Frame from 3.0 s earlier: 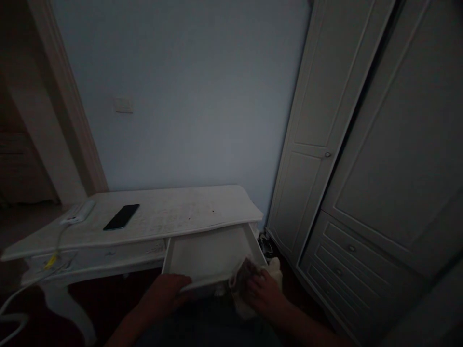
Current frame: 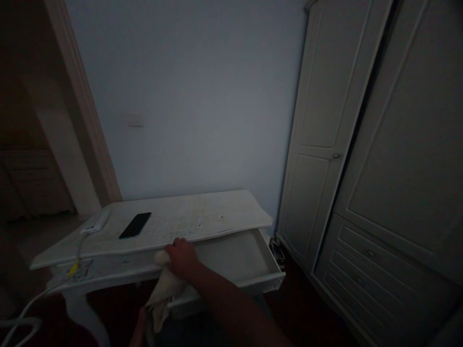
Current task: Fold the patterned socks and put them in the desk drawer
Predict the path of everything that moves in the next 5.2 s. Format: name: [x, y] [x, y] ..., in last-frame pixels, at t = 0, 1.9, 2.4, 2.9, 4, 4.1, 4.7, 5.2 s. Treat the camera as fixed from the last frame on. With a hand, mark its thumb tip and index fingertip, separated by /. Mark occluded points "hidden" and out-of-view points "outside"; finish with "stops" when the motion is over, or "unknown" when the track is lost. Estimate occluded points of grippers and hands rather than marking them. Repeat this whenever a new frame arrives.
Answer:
beige patterned cloth: [165, 285] hidden hidden [259, 284] [251, 314] [259, 314] [251, 309] [212, 311]
left hand: [141, 304]/[157, 293] [211, 298]/[209, 296] [213, 298]/[208, 299] [213, 297]/[209, 297] [213, 298]/[209, 298] [212, 298]/[209, 298] [214, 300]/[213, 294] [201, 283]/[194, 259]

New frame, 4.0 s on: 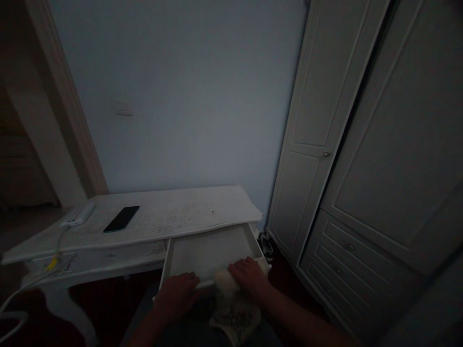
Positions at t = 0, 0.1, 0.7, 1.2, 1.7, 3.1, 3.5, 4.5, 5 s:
beige patterned cloth: [237, 303] [245, 302] [237, 298] [198, 300] [215, 298] [205, 286] [205, 286] [204, 286] [196, 279]
left hand: [200, 288]/[197, 288] [200, 288]/[197, 288] [202, 290]/[201, 285] [188, 275]/[183, 252] [207, 300]/[216, 272] [193, 299]/[205, 280] unknown
right hand: [234, 278]/[231, 271] [248, 276]/[243, 268] [232, 279]/[227, 274] [187, 283]/[185, 263] [238, 288]/[241, 274] [236, 286]/[241, 275] stops

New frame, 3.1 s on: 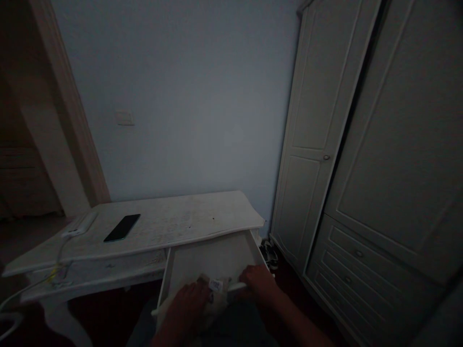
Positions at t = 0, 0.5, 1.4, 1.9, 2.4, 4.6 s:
beige patterned cloth: [206, 299] [206, 299] [205, 299] [196, 291] [200, 301] hidden
white desk drawer: [211, 267] [221, 266] [213, 266] [213, 264] [216, 266] [217, 269]

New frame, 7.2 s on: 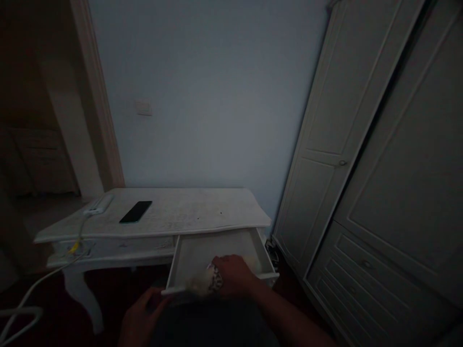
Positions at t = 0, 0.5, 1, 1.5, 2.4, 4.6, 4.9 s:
beige patterned cloth: [211, 278] [197, 291] [186, 284] [202, 294] [168, 286] [186, 266] [190, 263]
left hand: [167, 296]/[165, 294] [170, 293]/[164, 298] [163, 297]/[160, 300] [166, 294]/[161, 302] [165, 295]/[158, 301] [195, 291]/[200, 279] [201, 291]/[200, 285]
right hand: [208, 296]/[212, 270] [211, 312]/[205, 276] [171, 311]/[172, 305] [180, 319]/[185, 314] [178, 303]/[183, 272] [191, 281]/[189, 262] [195, 278]/[194, 261]

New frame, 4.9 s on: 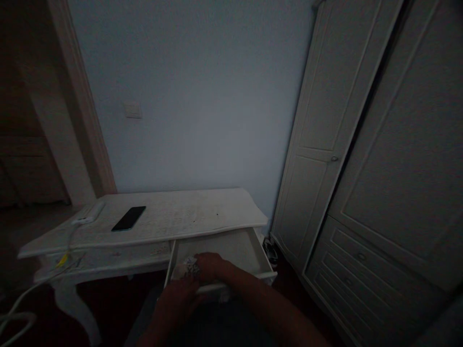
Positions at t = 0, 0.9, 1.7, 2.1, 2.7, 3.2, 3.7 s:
beige patterned cloth: [188, 268] [209, 261] [233, 251] [188, 261] [212, 280] [184, 287] [159, 276]
white desk drawer: [218, 259] [218, 261] [216, 270] stops
left hand: [200, 295]/[200, 290] [201, 294]/[199, 292] [204, 308]/[201, 306] [201, 307]/[201, 303] [166, 311]/[158, 295] [170, 313]/[162, 321] [170, 312]/[159, 319]
right hand: [194, 283]/[193, 265] [210, 276]/[211, 243] [232, 249]/[232, 236] [189, 264]/[189, 244] [219, 293]/[208, 271] [182, 299]/[178, 278] [160, 276]/[162, 254]

